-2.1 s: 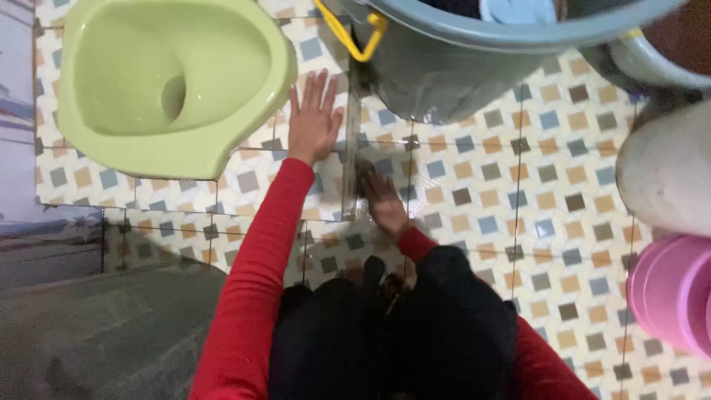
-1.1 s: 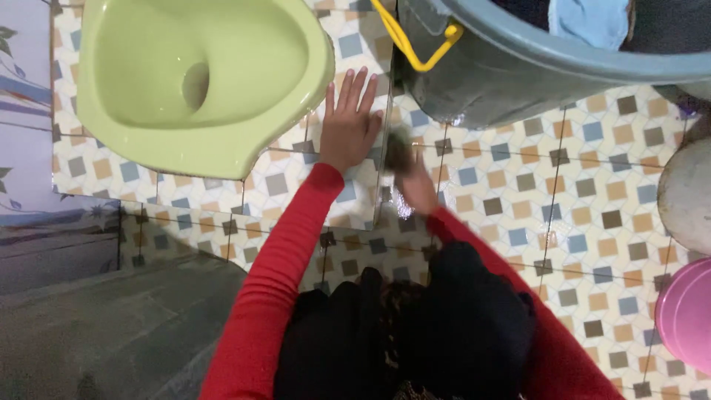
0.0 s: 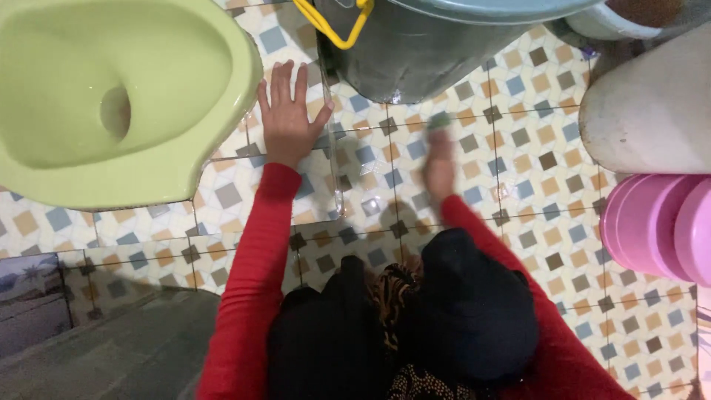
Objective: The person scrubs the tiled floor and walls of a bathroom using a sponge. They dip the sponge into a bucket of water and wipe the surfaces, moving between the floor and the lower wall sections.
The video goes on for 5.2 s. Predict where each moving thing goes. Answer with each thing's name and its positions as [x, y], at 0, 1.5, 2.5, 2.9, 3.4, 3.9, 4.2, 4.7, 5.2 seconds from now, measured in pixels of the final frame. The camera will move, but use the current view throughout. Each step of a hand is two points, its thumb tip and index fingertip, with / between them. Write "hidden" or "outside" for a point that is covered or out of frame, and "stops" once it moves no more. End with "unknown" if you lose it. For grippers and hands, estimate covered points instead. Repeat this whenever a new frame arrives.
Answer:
green scrubbing sponge: [439, 124] [579, 169] [583, 129] [456, 165] [597, 113] [570, 190] [589, 301] outside outside
left hand: [330, 103]/[302, 67] [345, 107]/[354, 84] [436, 86]/[464, 60] outside outside outside outside outside outside
right hand: [436, 158]/[433, 134] [557, 185]/[571, 168] [559, 146]/[573, 127] [456, 188]/[458, 169] [561, 131]/[578, 111] [557, 209]/[563, 196] [613, 314]/[618, 303] outside outside

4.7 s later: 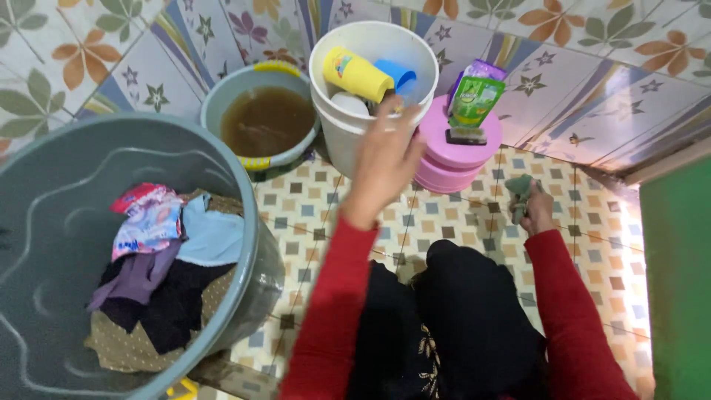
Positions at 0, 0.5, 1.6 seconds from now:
green scrubbing sponge: [519, 196] [526, 188] outside
left hand: [417, 143]/[412, 111] [432, 177]/[435, 166] [477, 87]/[482, 80]
right hand: [535, 180]/[522, 182] [527, 168]/[525, 170] outside

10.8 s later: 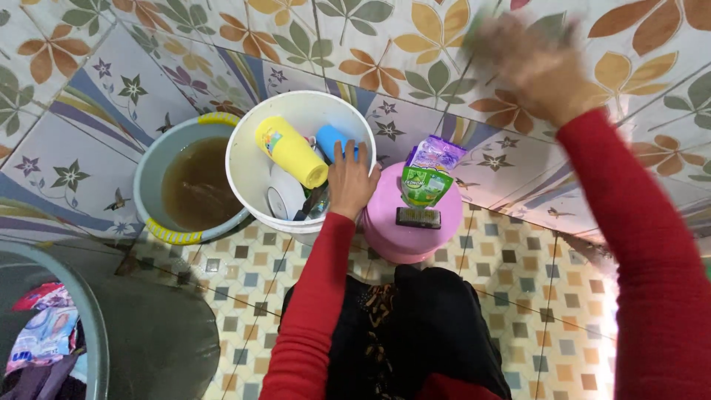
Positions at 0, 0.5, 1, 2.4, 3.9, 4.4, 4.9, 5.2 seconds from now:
green scrubbing sponge: [484, 36] [377, 76] [380, 115] [496, 151] hidden [478, 177] [667, 79] [587, 166]
left hand: [378, 167]/[363, 142] [371, 164]/[362, 164] [376, 163]/[367, 166] [405, 146]/[422, 152] [402, 153]/[403, 135] [390, 162]/[373, 128] [387, 155]/[376, 121] [387, 150]/[375, 118]
right hand: [504, 76]/[487, 50] [394, 95]/[375, 80] [409, 125]/[387, 119] [519, 170]/[491, 161] [592, 62]/[592, 42] [496, 202]/[470, 180] [703, 62]/outside [573, 165]/[602, 170]

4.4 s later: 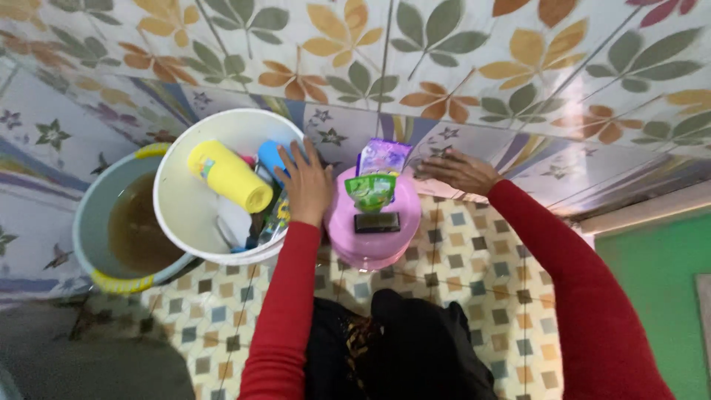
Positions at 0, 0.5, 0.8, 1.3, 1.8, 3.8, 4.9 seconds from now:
green scrubbing sponge: [431, 167] [593, 35] [535, 136] [623, 119] [540, 181] hidden hidden
left hand: [331, 170]/[304, 139] [327, 165]/[307, 131] [325, 160]/[304, 128] [332, 164]/[311, 131] [332, 163]/[314, 131] [328, 156]/[316, 133] [236, 156]/[227, 132]
right hand: [455, 189]/[423, 171] [623, 11]/outside [521, 138]/[551, 138] [635, 127]/[665, 129] [582, 178]/[596, 180] unknown

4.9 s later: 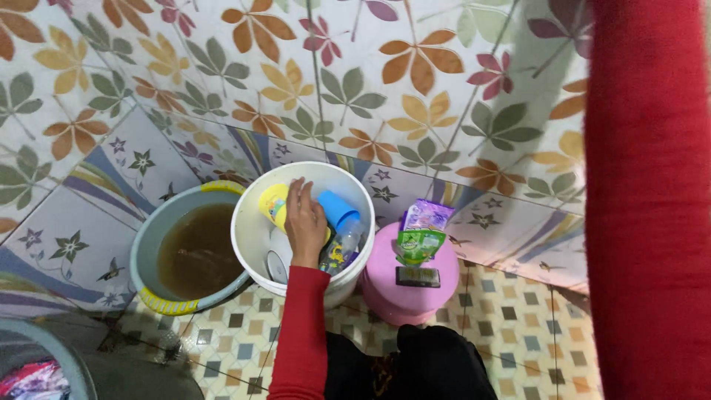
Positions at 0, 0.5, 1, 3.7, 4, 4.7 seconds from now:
green scrubbing sponge: hidden [356, 83] [254, 44] [13, 77] [58, 105] [120, 145]
left hand: [312, 203]/[310, 183] [311, 207]/[311, 191] [304, 209]/[304, 196] [7, 307]/[13, 295] [2, 301]/[11, 290] [18, 290]/[13, 282]

